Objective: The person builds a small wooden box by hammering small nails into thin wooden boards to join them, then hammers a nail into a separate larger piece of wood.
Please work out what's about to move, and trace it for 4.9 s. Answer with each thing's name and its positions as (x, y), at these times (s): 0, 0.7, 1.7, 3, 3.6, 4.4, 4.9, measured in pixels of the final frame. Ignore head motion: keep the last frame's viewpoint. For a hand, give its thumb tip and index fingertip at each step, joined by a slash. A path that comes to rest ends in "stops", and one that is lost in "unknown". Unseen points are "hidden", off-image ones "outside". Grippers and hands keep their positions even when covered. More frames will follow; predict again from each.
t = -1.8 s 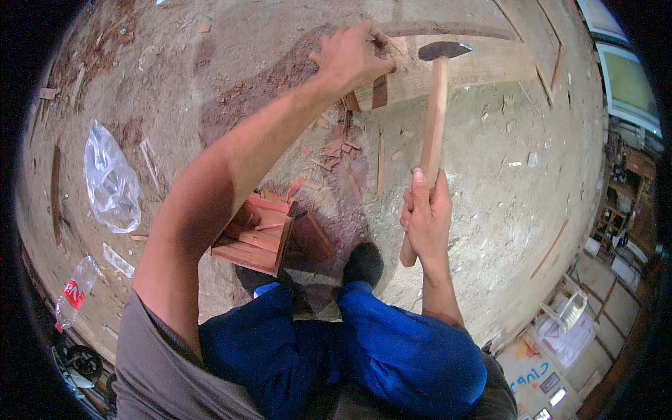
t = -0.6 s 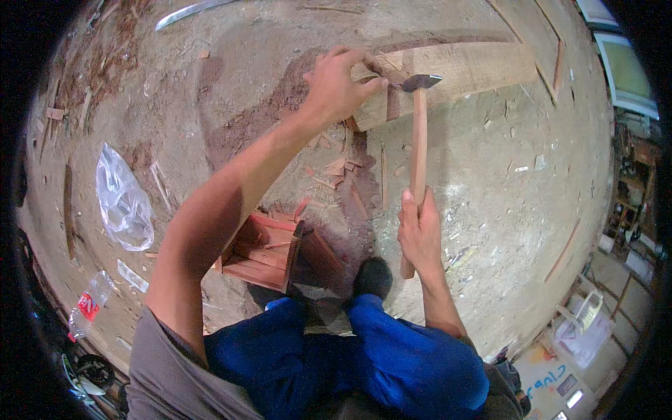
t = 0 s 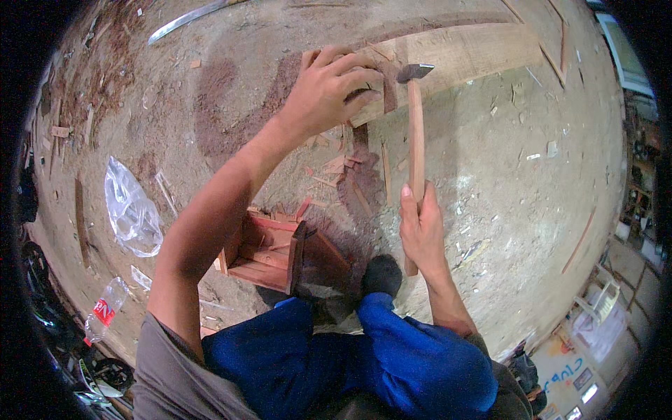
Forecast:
hammer with wooden handle: (417, 155) (416, 156) (417, 147) (443, 152) (501, 146) (457, 103) (445, 107)
small metal nail: (382, 83) (379, 77) (379, 64) hidden (455, 164) (412, 102) (390, 66)
left hand: (368, 94)/(382, 77) (363, 78)/(366, 67) (374, 64)/(365, 53) (379, 83)/(376, 74) (447, 168)/(455, 155) (411, 84)/(413, 94) (382, 75)/(394, 61)
right hand: (408, 188)/(409, 197) (409, 189)/(409, 192) (411, 185)/(410, 192) (438, 179)/(425, 183) (470, 163)/(466, 163) (417, 110)/(430, 107) (413, 129)/(421, 123)

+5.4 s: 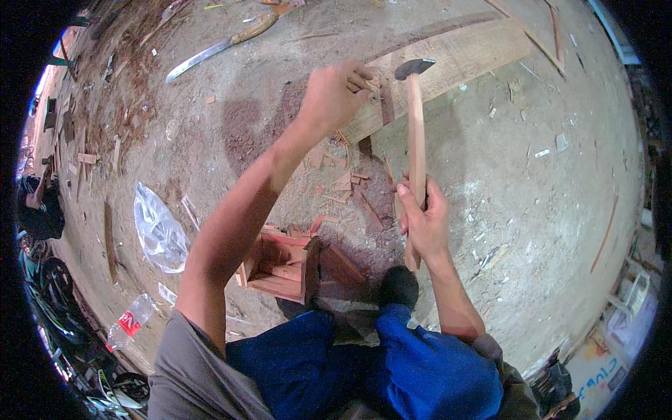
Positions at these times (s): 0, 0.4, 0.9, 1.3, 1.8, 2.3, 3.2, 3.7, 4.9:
hammer with wooden handle: (417, 150) (409, 168) (416, 161) (415, 173) (419, 178) (419, 177) (419, 179) (417, 180) (451, 167)
small metal nail: (376, 91) (373, 86) (376, 90) (384, 106) (385, 106) (384, 105) (383, 110) (382, 109) hidden
left hand: (371, 94)/(368, 80) (369, 88)/(365, 76) (363, 93)/(371, 81) (378, 111)/(379, 100) (382, 108)/(377, 105) (381, 105)/(375, 98) (375, 129)/(383, 113) (382, 116)/(378, 102) (378, 114)/(378, 103)
right hand: (405, 186)/(405, 181) (403, 206)/(405, 196) (408, 197)/(407, 191) (408, 208)/(409, 203) (411, 215)/(411, 202) (412, 212)/(413, 200) (409, 215)/(410, 204) (408, 217)/(408, 205) (428, 214)/(431, 199)

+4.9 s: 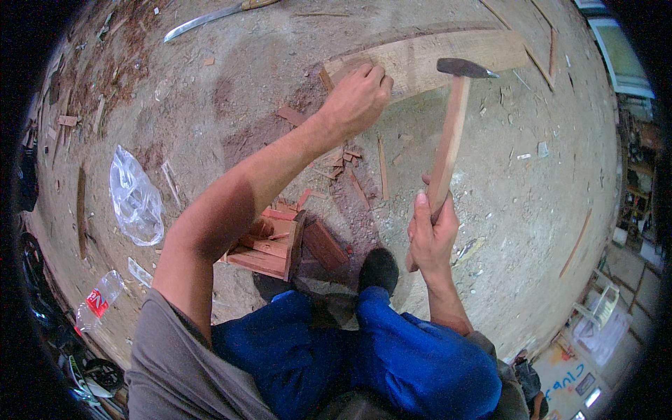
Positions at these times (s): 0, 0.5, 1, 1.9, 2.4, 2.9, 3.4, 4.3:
hammer with wooden handle: (446, 152) (418, 164) (426, 158) (412, 165) (409, 166) (419, 161) (422, 165) (450, 156)
left hand: (379, 95)/(380, 85) (377, 95)/(379, 86) (377, 97)/(380, 87) (376, 94)/(378, 85) (386, 96)/(387, 85) (365, 94)/(368, 85) (372, 94)/(368, 85) (370, 97)/(369, 90)
right hand: (421, 194)/(423, 181) (414, 195)/(419, 189) (413, 198)/(417, 192) (409, 196)/(411, 188) (399, 193)/(399, 189) (415, 192)/(409, 191) (420, 193)/(411, 190) (425, 196)/(419, 191)

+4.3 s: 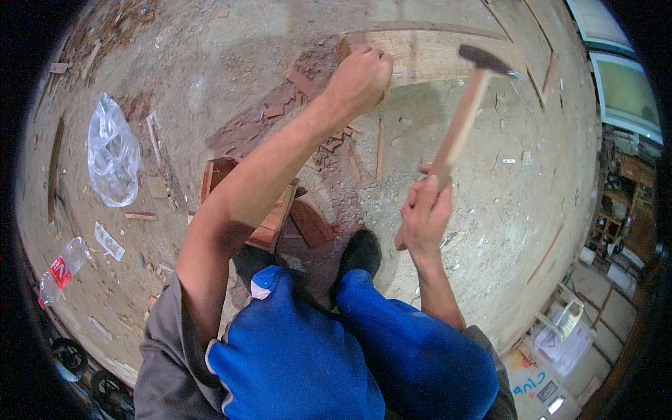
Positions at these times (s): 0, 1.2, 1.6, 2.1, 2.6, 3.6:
hammer with wooden handle: (454, 142) (418, 149) (423, 146) (427, 148) (480, 142) (450, 145)
small metal nail: hidden hidden hidden (392, 70) (424, 153) (388, 69)
left hand: (382, 75)/(382, 69) (383, 75)/(380, 71) (388, 72)/(384, 68) (387, 71)/(386, 64) (419, 149)/(414, 145) (389, 73)/(387, 69)
right hand: (427, 176)/(418, 172) (414, 170)/(407, 177) (412, 170)/(409, 177) (418, 171)/(407, 183) (448, 156)/(452, 150) (432, 162)/(427, 155)

